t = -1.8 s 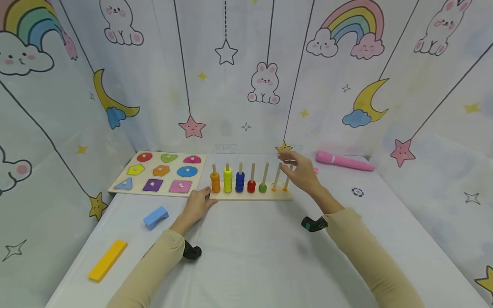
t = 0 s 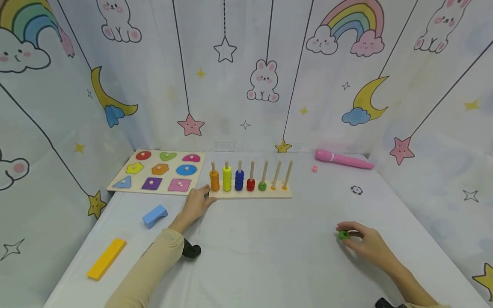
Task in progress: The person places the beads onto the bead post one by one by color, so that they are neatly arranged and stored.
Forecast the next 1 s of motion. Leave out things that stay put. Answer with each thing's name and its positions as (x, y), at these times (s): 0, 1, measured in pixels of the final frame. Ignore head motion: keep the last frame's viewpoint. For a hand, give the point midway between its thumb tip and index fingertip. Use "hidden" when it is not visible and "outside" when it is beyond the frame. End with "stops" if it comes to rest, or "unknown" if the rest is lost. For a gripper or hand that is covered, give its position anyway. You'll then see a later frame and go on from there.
green wooden bead: (344, 234) (268, 159)
right hand: (342, 234) (266, 158)

